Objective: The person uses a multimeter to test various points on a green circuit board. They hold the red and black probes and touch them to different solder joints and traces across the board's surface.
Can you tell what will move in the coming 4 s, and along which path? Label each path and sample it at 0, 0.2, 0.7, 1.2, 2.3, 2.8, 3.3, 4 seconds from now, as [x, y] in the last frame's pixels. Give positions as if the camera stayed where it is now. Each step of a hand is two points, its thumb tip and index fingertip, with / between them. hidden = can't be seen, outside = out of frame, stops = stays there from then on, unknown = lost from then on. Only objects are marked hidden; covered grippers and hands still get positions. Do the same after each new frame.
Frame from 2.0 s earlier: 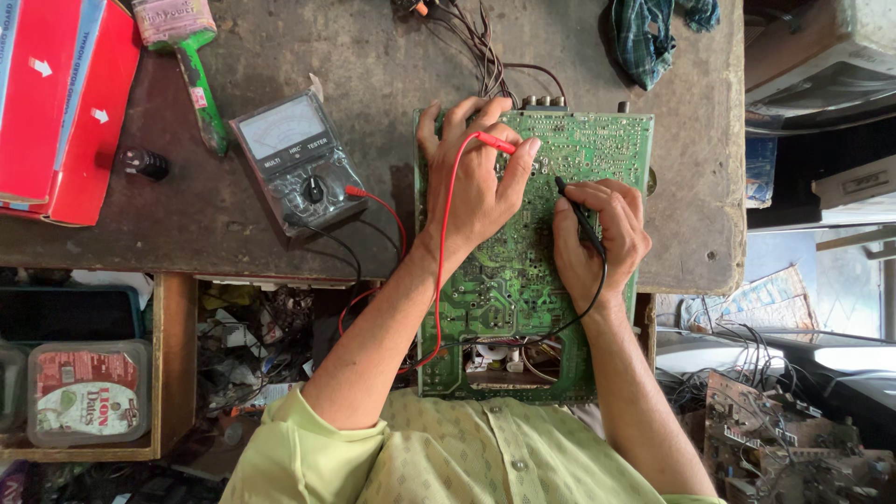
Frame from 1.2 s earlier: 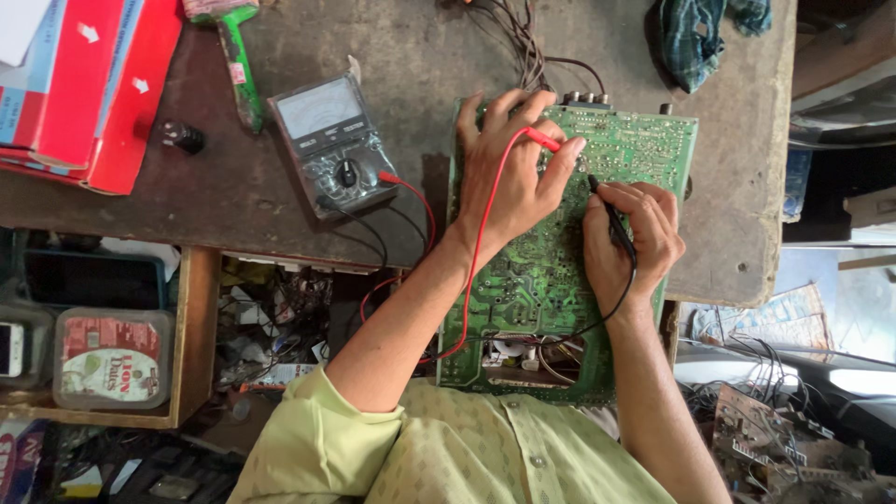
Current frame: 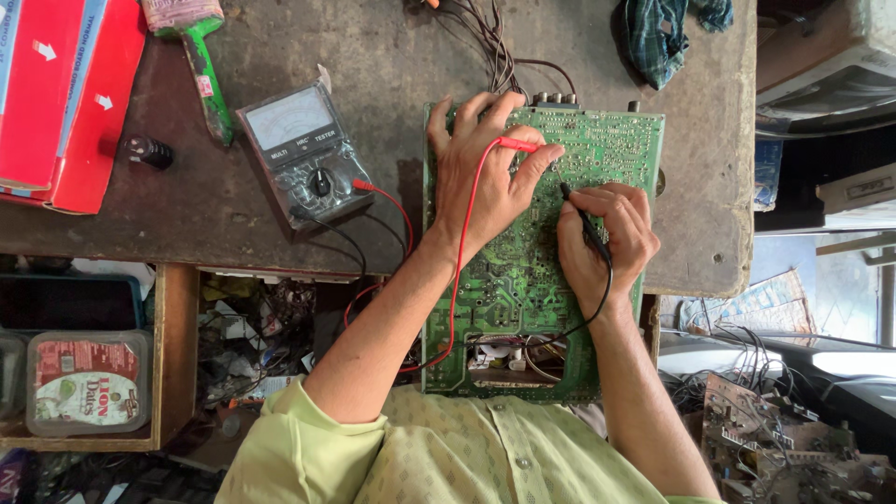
red multimeter probe: [519, 144] [518, 143] [518, 143] [519, 143] [520, 126] stops

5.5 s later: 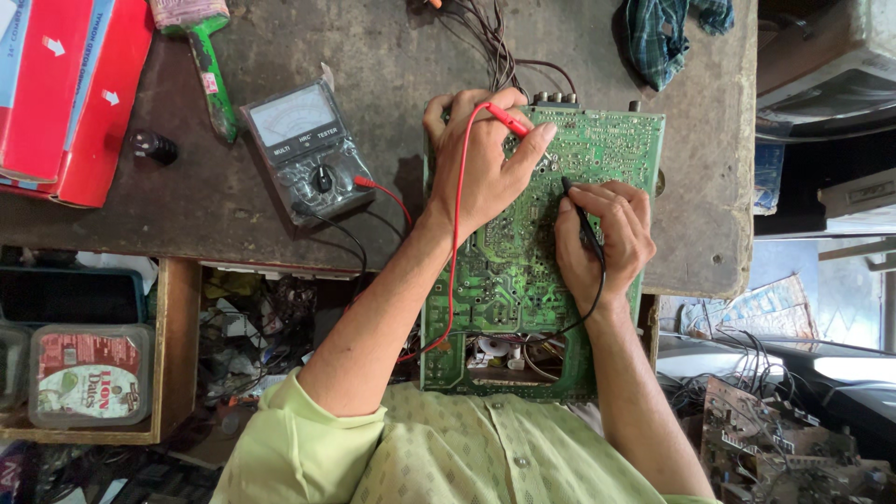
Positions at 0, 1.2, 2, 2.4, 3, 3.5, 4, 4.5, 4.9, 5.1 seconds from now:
red multimeter probe: [510, 120] [518, 128] [508, 121] [510, 122] [505, 123] [509, 125] [515, 130] [491, 130] [467, 131] [465, 133]
black multimeter probe: [585, 220] [574, 224] [589, 219] [588, 218] [575, 214] [581, 222] [583, 226] [550, 227] [520, 225] [513, 225]
left hand: [551, 133]/[529, 137] [560, 142]/[534, 138] [547, 133]/[526, 136] [548, 135]/[527, 139] [544, 136]/[521, 139] [552, 138]/[526, 136] [559, 145]/[531, 138] [528, 144]/[503, 139] [492, 148]/[467, 152] [485, 149]/[464, 147]
right hand: [569, 200]/[573, 193] [559, 205]/[563, 196] [575, 199]/[579, 193] [575, 199]/[579, 192] [561, 196]/[564, 188] [570, 200]/[574, 196] [570, 204]/[575, 200] [538, 201]/[539, 198] [510, 205]/[506, 204] [504, 205]/[500, 203]

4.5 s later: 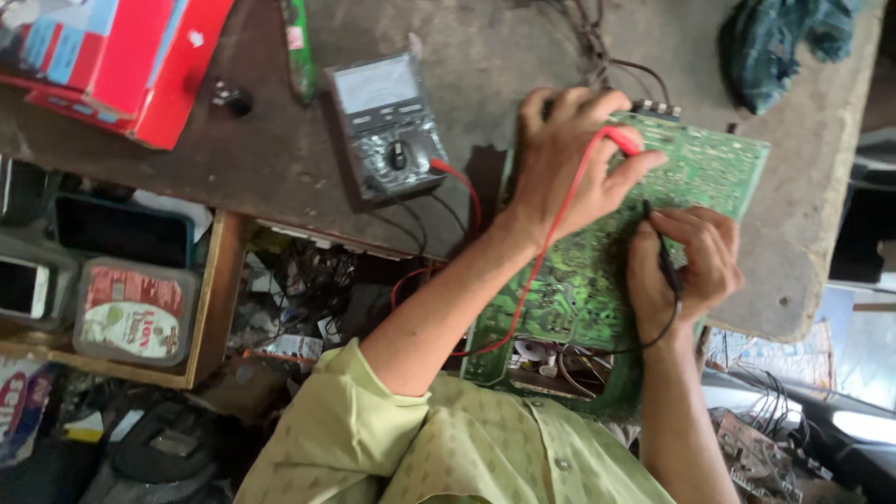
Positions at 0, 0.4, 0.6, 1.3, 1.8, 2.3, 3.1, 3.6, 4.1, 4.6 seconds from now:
red multimeter probe: [623, 140] [593, 136] [588, 138] [547, 275] [567, 292] [582, 288] [574, 283] [566, 284] [567, 305] [575, 324]
black multimeter probe: [662, 252] [656, 250] [654, 251] [646, 307] [649, 338] [630, 290] [625, 283] stops
left hand: [666, 162]/[632, 152] [621, 160]/[586, 158] [610, 159]/[582, 152] [572, 256]/[571, 235] [587, 275]/[589, 266] [598, 269]/[598, 269] [593, 268]/[595, 265] [586, 268]/[589, 263] [588, 288]/[591, 285] [595, 310]/[601, 309]
right hand: [653, 223]/[656, 220] [617, 221]/[615, 220] [609, 219]/[607, 217] [638, 270]/[649, 266] [666, 326]/[678, 324] [643, 271]/[657, 280] [630, 263]/[642, 265] [617, 267]/[628, 267] [620, 285]/[631, 285] [626, 301]/[634, 298]

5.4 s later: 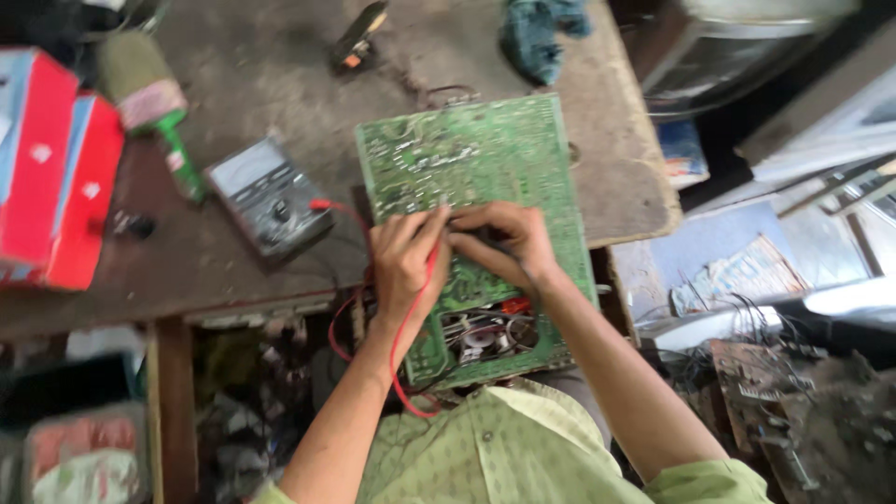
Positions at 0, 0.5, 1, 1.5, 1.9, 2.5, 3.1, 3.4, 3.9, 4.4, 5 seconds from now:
red multimeter probe: [434, 253] [465, 252] [472, 267] [472, 268] [449, 257] [415, 241] [383, 194] [385, 178] [396, 191] stops
black multimeter probe: [489, 241] [476, 242] [476, 242] [476, 242] [476, 242] [476, 242] [497, 206] [506, 206] [491, 212] [490, 217] [484, 219]
left hand: [444, 233]/[446, 206] [479, 237]/[479, 215] [486, 248]/[489, 227] [489, 247]/[490, 225] unknown
right hand: [452, 239]/[457, 222] [818, 292]/[869, 228] outside outside [890, 456]/outside [724, 319]/[746, 289] [482, 172]/[472, 158] [465, 162]/[480, 160] [445, 169]/[451, 158] [440, 172]/[451, 169] [433, 176]/[439, 171]

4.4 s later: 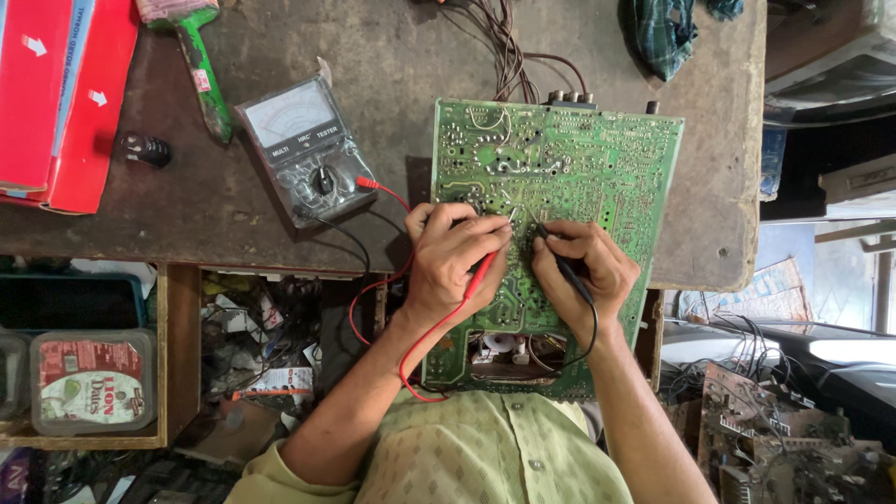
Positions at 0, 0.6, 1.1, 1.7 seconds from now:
red multimeter probe: [486, 263] [480, 257] [478, 251] [460, 267]
black multimeter probe: [564, 266] [556, 265] [554, 267] [581, 258]
left hand: [506, 243]/[508, 237] [498, 240]/[501, 230] [497, 234]/[496, 226] [479, 251]/[478, 239]
right hand: [539, 239]/[556, 244] [529, 240]/[539, 240] [523, 237]/[533, 237] [544, 236]/[553, 240]

